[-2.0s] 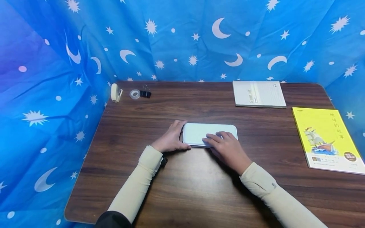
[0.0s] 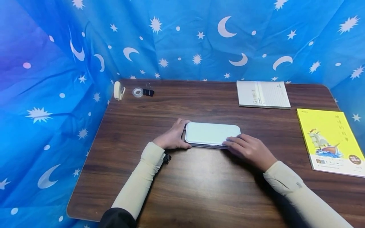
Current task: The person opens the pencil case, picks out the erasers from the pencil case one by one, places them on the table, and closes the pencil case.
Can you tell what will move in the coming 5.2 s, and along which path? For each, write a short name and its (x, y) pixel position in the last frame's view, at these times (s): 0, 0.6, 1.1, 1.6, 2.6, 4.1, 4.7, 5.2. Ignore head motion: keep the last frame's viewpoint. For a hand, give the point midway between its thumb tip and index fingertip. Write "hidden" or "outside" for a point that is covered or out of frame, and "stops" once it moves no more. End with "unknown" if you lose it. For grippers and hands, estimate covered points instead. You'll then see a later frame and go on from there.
pale hinged pencil case: (213, 136) (213, 135) (213, 132) (213, 128) stops
pink eraser: hidden hidden (230, 132) (230, 132) (230, 132) (230, 134) (230, 132) (254, 119)
right hand: (228, 145) (244, 142) (246, 114) (242, 104) (242, 108) (236, 134) (236, 133) (260, 121)

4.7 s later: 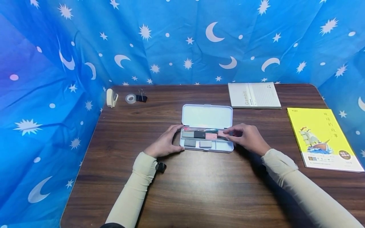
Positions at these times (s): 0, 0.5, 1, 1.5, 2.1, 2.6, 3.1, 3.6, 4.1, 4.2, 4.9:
pink eraser: (223, 134) (246, 120) stops
pink eraser: (212, 136) (212, 136) (212, 136) (212, 136) (212, 136) (211, 135) (211, 135) (211, 135) (216, 132) (225, 128) (252, 127)
right hand: (229, 134) (252, 122) (254, 120) (236, 128) (218, 135) (217, 137) (217, 137) (217, 136) (225, 133) (234, 129) (258, 128)

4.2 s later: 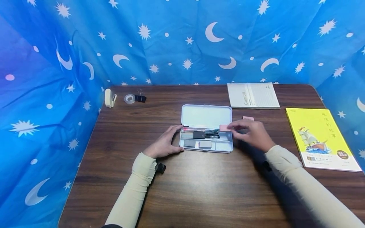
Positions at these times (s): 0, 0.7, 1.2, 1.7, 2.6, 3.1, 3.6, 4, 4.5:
pink eraser: (225, 128) (251, 128) stops
light gray eraser: (205, 144) (205, 144) (205, 144) (205, 144) (205, 144) (206, 143) (238, 133) (250, 135) (252, 135)
right hand: (233, 130) (257, 128) (256, 127) (217, 137) (211, 145) (212, 144) (246, 135) (258, 137) (258, 136)

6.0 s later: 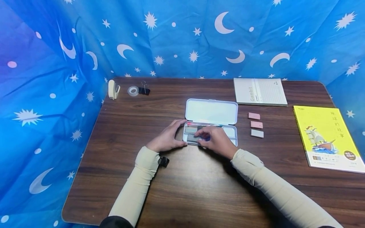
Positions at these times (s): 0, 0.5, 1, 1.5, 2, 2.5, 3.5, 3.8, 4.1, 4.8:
dark gray eraser: (193, 138) (195, 138) (235, 133) (257, 143) stops
gray-green eraser: (191, 130) (191, 130) (191, 130) (191, 130) (191, 130) (191, 130) (191, 130) (191, 129) (196, 126) (268, 120)
right hand: (199, 139) (202, 138) (245, 137) (266, 147) (267, 144) (222, 135) (197, 131) (197, 131) (205, 128) (276, 124)

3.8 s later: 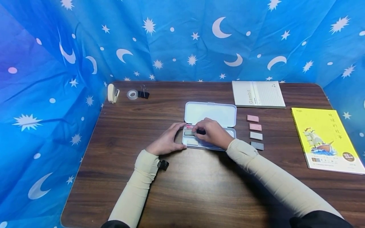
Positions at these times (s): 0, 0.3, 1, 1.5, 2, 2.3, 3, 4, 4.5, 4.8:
gray-green eraser: (190, 132) (196, 129) (266, 122) stops
black eraser: (201, 132) (201, 132) (201, 132) (201, 132) (201, 132) (201, 132) (202, 133) (224, 125) (271, 130) (273, 132)
right hand: (196, 133) (204, 130) (275, 125) (275, 123) (251, 120) (216, 133) (209, 135) (233, 129) (278, 132) (280, 133)

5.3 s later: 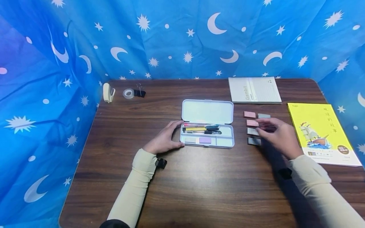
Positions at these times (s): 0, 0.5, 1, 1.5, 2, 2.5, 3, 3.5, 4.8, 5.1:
small white eraser: (191, 139) (191, 139) (191, 140) (190, 139) (194, 135) (257, 133) (271, 137) hidden (273, 137) (273, 137)
right hand: (259, 126) (200, 139) (194, 139) (194, 141) (200, 135) (262, 135) (276, 139) (243, 135) (212, 142) (211, 142)

